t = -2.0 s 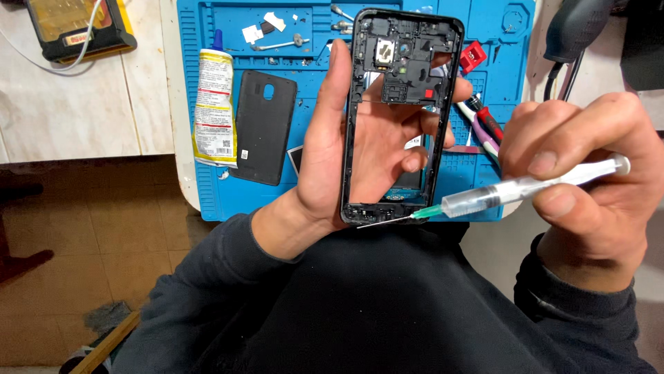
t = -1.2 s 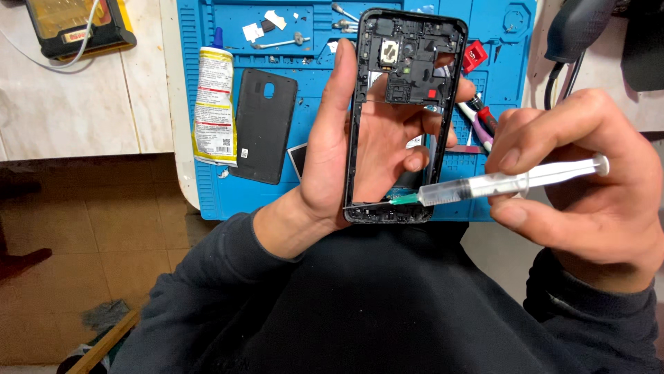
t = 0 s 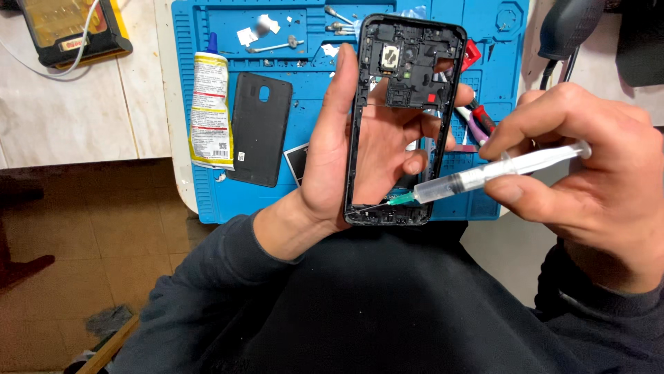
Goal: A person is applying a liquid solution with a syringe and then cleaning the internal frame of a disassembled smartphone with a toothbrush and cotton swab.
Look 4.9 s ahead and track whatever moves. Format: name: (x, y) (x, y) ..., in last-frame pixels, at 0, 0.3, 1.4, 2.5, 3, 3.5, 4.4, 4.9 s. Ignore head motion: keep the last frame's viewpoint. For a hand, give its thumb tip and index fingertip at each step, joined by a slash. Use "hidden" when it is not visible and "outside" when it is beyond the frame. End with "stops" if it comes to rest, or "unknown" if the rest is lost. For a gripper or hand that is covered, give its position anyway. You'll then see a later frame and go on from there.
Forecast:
black smartphone internal frame: (404, 119) (406, 123) (411, 130) (412, 130) (405, 131) (407, 135) (410, 140) (410, 140)
clear syringe with green needle hub: (479, 176) (479, 166) (508, 108) (497, 130) (495, 124) (499, 120) (513, 105) (514, 100)
left hand: (348, 61)/(451, 62) (349, 61)/(454, 66) (357, 69)/(447, 83) (362, 62)/(459, 66) (354, 66)/(455, 70) (359, 72)/(451, 82) (361, 75)/(455, 94) (360, 74)/(452, 94)
right hand: (483, 181)/(494, 144) (489, 166)/(491, 139) (536, 93)/(539, 76) (513, 128)/(519, 101) (515, 119)/(518, 95) (519, 107)/(524, 93) (538, 94)/(543, 74) (540, 83)/(545, 71)

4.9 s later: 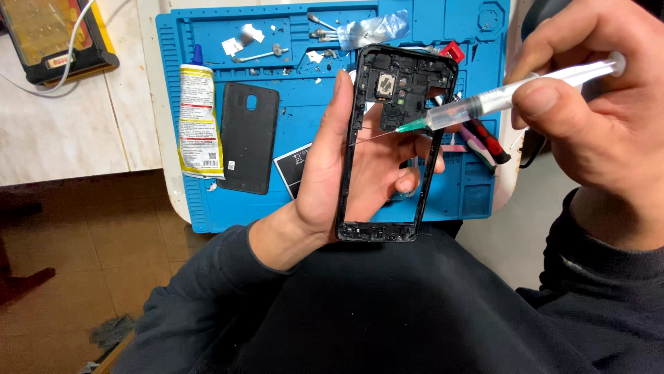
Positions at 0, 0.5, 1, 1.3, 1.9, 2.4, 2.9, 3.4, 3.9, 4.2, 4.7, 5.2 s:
clear syringe with green needle hub: (496, 100) (517, 71) (532, 44) (546, 28) (545, 65) (513, 63) (526, 63) (523, 70) (538, 75) stops
left hand: (343, 80)/(435, 96) (355, 87)/(455, 102) (355, 91)/(453, 103) (355, 92)/(450, 102) (342, 87)/(436, 87) (338, 86)/(439, 93) (339, 86)/(438, 90) (342, 88)/(436, 91) (340, 90)/(432, 93) (339, 90)/(433, 91) (339, 92)/(435, 93) (339, 92)/(436, 96)
right hand: (519, 83)/(526, 70) (548, 45)/(539, 68) (571, 12)/(550, 71) outside/(563, 49) (589, 42)/(569, 68) (546, 51)/(548, 50) (552, 56)/(560, 48) (553, 54)/(567, 43) (559, 55)/(568, 50) (569, 55)/(572, 56) (566, 60)/(570, 57) (577, 54)/(568, 56)

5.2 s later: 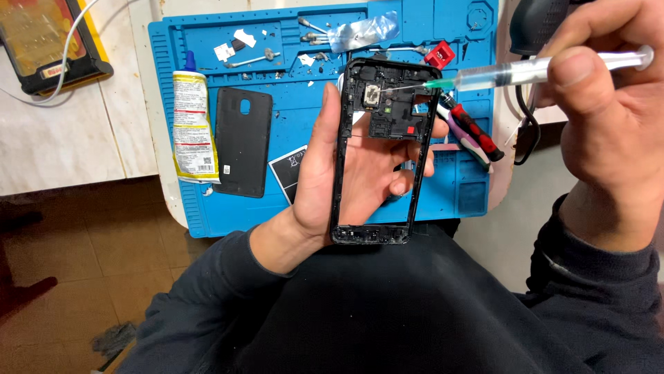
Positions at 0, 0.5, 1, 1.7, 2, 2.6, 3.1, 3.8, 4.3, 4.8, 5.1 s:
black smartphone internal frame: (385, 151) (384, 151) (383, 150) (376, 148) stops
clear syringe with green needle hub: (529, 71) (527, 74) (524, 56) (510, 66) (501, 71) (501, 75) (509, 73) (515, 87) (503, 94) stops
left hand: (331, 93)/(428, 95) (329, 93)/(428, 94) (328, 91)/(427, 93) (323, 94)/(420, 94) (321, 94)/(418, 94) (321, 97)/(419, 96) (321, 96)/(417, 94) (313, 94)/(412, 90) stops
right hand: (563, 50)/(557, 52) (559, 51)/(556, 52) (559, 37)/(556, 57) (555, 54)/(542, 44) (545, 54)/(535, 46) (547, 54)/(528, 59) (549, 49)/(543, 54) (544, 61)/(554, 65) (531, 68)/(542, 77) (537, 69)/(545, 78) (536, 68)/(547, 79)

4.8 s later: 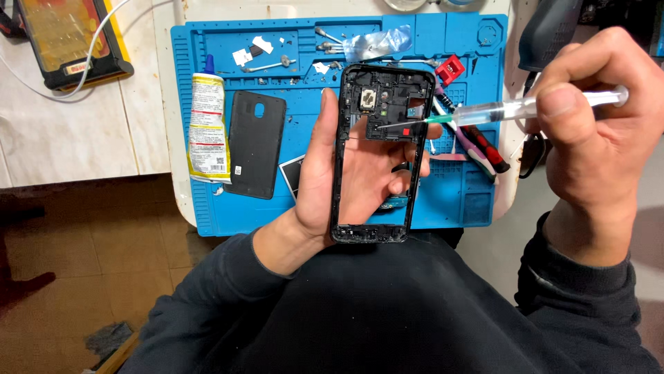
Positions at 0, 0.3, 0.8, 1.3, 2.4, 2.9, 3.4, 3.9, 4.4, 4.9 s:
black smartphone internal frame: (381, 153) (383, 153) (381, 153) (380, 153) (383, 156) (381, 152) (381, 151) (371, 137) stops
clear syringe with green needle hub: (517, 108) (515, 108) (533, 105) (534, 108) (524, 90) (525, 105) (491, 111) (471, 181) (458, 186) (455, 190)
left hand: (328, 98)/(420, 101) (332, 99)/(422, 102) (327, 98)/(421, 100) (327, 99)/(420, 99) (330, 100)/(425, 103) (329, 98)/(422, 99) (329, 96)/(422, 101) (315, 87)/(409, 80) stops
right hand: (544, 86)/(551, 95) (543, 85)/(553, 96) (561, 82)/(569, 91) (572, 88)/(579, 94) (562, 77)/(563, 78) (559, 86)/(568, 90) (522, 105)/(532, 96) (494, 177)/(491, 160) (463, 179)/(476, 171) (461, 183)/(475, 171)

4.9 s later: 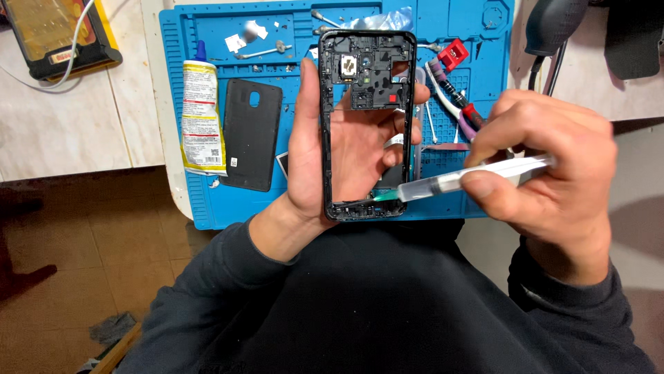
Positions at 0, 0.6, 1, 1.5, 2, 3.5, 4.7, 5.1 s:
black smartphone internal frame: (367, 125) (363, 123) (364, 123) (365, 125) (361, 122) (261, 100) (303, 109) (338, 105)
clear syringe with green needle hub: (456, 181) (487, 177) (496, 175) (475, 178) (513, 177) (464, 116) (412, 40) (412, 40)
pink and white toothbrush: (459, 117) (459, 117) (459, 117) (459, 117) (459, 117) (459, 117) (459, 117) (486, 91)
left hand: (305, 70)/(411, 69) (301, 71)/(407, 62) (301, 70)/(408, 63) (303, 71)/(411, 68) (296, 70)/(406, 64) (189, 65)/(292, 46) (236, 63)/(340, 56) (272, 56)/(379, 53)
right hand: (463, 174)/(477, 161) (493, 162)/(511, 159) (503, 162)/(511, 153) (481, 169)/(494, 158) (524, 163)/(534, 157) (462, 125)/(486, 121) (470, 95)/(484, 88) (458, 134)/(476, 131)

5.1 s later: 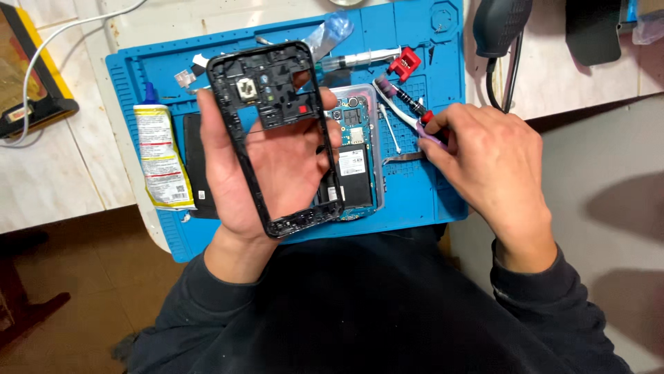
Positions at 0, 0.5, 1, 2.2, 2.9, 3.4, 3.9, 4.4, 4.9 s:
black smartphone internal frame: (280, 140) (291, 152) (312, 172) (323, 179) (322, 180) (320, 178) (325, 188) (323, 181) (307, 164)
pink and white toothbrush: (412, 123) (423, 120) (376, 143) (395, 116) (405, 161) (387, 152) (337, 164) (336, 169) (330, 234)
left hand: (203, 102)/(314, 83) (222, 107)/(307, 69) (256, 113)/(332, 71) (272, 120)/(345, 85) (277, 123)/(344, 89) (258, 119)/(339, 77) (270, 122)/(353, 90) (260, 118)/(347, 78) (236, 107)/(325, 52)
right hand: (423, 139)/(440, 136) (447, 121)/(456, 125) (424, 134)/(418, 120) (426, 123)/(435, 114) (438, 156)/(448, 144) (435, 150)/(443, 129) (393, 144)/(391, 139) (391, 161)/(393, 153) (380, 215)/(378, 201)

